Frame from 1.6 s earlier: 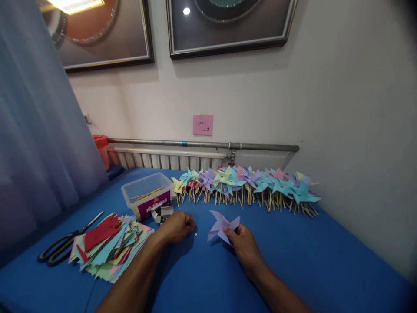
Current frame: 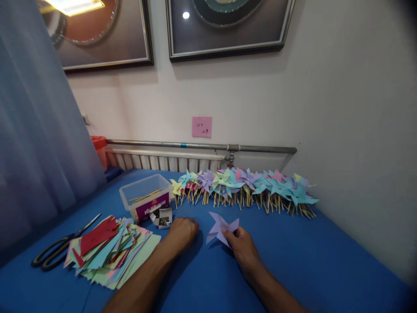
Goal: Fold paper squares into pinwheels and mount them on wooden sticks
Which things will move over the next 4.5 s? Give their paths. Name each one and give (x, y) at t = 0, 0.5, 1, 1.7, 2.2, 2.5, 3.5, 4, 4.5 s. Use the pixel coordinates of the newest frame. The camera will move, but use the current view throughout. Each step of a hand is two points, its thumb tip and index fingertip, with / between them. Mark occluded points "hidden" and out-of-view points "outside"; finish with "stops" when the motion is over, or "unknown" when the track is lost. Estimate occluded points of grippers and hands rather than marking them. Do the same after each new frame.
left hand: (195, 229)/(193, 233) (211, 227)/(212, 229) (216, 231)/(217, 235) (215, 231)/(214, 235) (214, 231)/(214, 235) (214, 232)/(214, 235) (212, 233)/(213, 235) (212, 231)/(213, 234) (213, 223)/(209, 226)

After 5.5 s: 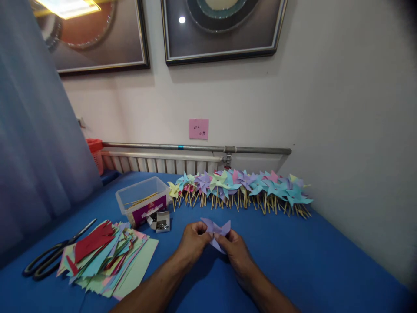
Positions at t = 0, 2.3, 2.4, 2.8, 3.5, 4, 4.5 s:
purple paper pinwheel: (216, 234) (215, 235) (215, 236) (218, 231) (219, 232) (219, 222) (219, 226)
wooden stick: hidden hidden hidden (193, 203) (201, 215) (199, 215) (207, 224)
left hand: (215, 233)/(208, 236) (149, 181)/(147, 187) (149, 180)/(148, 185) (192, 208)/(195, 213) (198, 220)/(201, 228) (195, 222)/(199, 226) (201, 229)/(204, 234)
right hand: (213, 231)/(211, 229) (215, 233)/(213, 230) (215, 232)/(214, 230) (218, 229)/(217, 225) (218, 228)/(217, 224) (216, 225)/(219, 223) (217, 224)/(220, 222)

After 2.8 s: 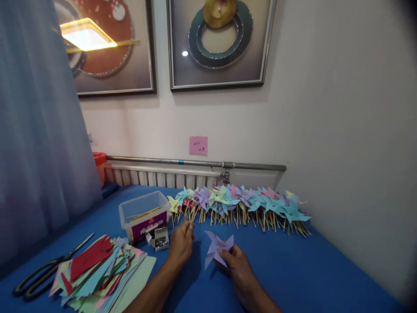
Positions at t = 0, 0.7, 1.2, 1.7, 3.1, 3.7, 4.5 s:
purple paper pinwheel: (218, 249) (219, 250) (218, 239) (219, 243) stops
wooden stick: (193, 218) (200, 231) (198, 231) (206, 242) (207, 250) stops
left hand: (192, 223)/(195, 229) (197, 237)/(200, 245) (194, 239)/(198, 243) (200, 246)/(203, 252) (202, 251)/(207, 257) stops

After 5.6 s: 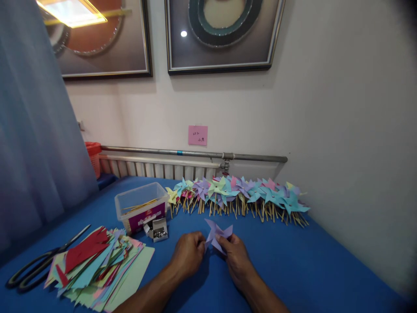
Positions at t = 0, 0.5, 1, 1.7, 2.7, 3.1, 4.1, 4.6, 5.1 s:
purple paper pinwheel: (218, 235) (218, 235) (218, 234) (219, 234) (218, 234) (217, 234) (227, 227) (226, 223) (217, 211)
wooden stick: hidden hidden hidden hidden hidden hidden (210, 241) (212, 238) (206, 227)
left hand: (200, 243)/(205, 250) (200, 244)/(206, 249) (201, 244)/(205, 250) (202, 244)/(206, 251) (201, 245)/(206, 252) (201, 245)/(205, 253) (201, 245)/(204, 249) (199, 247)/(203, 249) (196, 238)/(199, 241)
right hand: (214, 233)/(214, 229) (215, 232)/(214, 229) (215, 231)/(214, 230) (215, 230)/(215, 229) (216, 231)/(217, 228) (216, 231)/(217, 228) (228, 225)/(229, 223) (229, 222)/(231, 223) (225, 225)/(224, 224)

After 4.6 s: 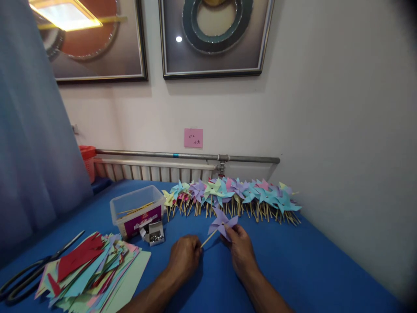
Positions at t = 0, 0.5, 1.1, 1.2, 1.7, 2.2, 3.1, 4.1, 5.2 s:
purple paper pinwheel: (222, 223) (213, 212) stops
wooden stick: (208, 239) (202, 228) stops
left hand: (196, 249)/(200, 251) (193, 240)/(196, 243) stops
right hand: (225, 222)/(226, 223) (221, 226)/(220, 225) (214, 228)/(213, 227) (222, 223)/(224, 217) (212, 232)/(211, 222) (227, 222)/(230, 212) (225, 224)/(227, 214) (220, 228)/(219, 219) (224, 224)/(230, 211)

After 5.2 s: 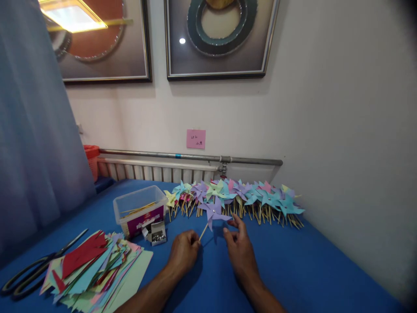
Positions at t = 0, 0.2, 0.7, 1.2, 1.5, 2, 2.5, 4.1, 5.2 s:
purple paper pinwheel: (214, 212) (214, 211) (213, 211) (216, 211) (218, 210) (223, 208) (266, 195) (259, 192) (259, 192)
wooden stick: (204, 231) (203, 232) (203, 231) (209, 235) (211, 234) (217, 237) (265, 210) hidden hidden
small metal thumbtack: (214, 211) (214, 210) (213, 210) (216, 211) (218, 210) (222, 208) hidden hidden hidden
left hand: (196, 242)/(200, 245) (196, 241)/(199, 244) (196, 240)/(198, 244) (205, 245)/(204, 252) (204, 247)/(205, 253) (208, 253)/(207, 257) (209, 255)/(210, 261) (199, 227)/(201, 225) (224, 258)/(224, 248)
right hand: (227, 226)/(232, 213) (224, 228)/(226, 216) (209, 243)/(204, 242) (209, 240)/(208, 249) (208, 241)/(208, 248) (218, 235)/(217, 241) (264, 215)/(262, 221) (229, 227)/(225, 217) (221, 228)/(210, 230)

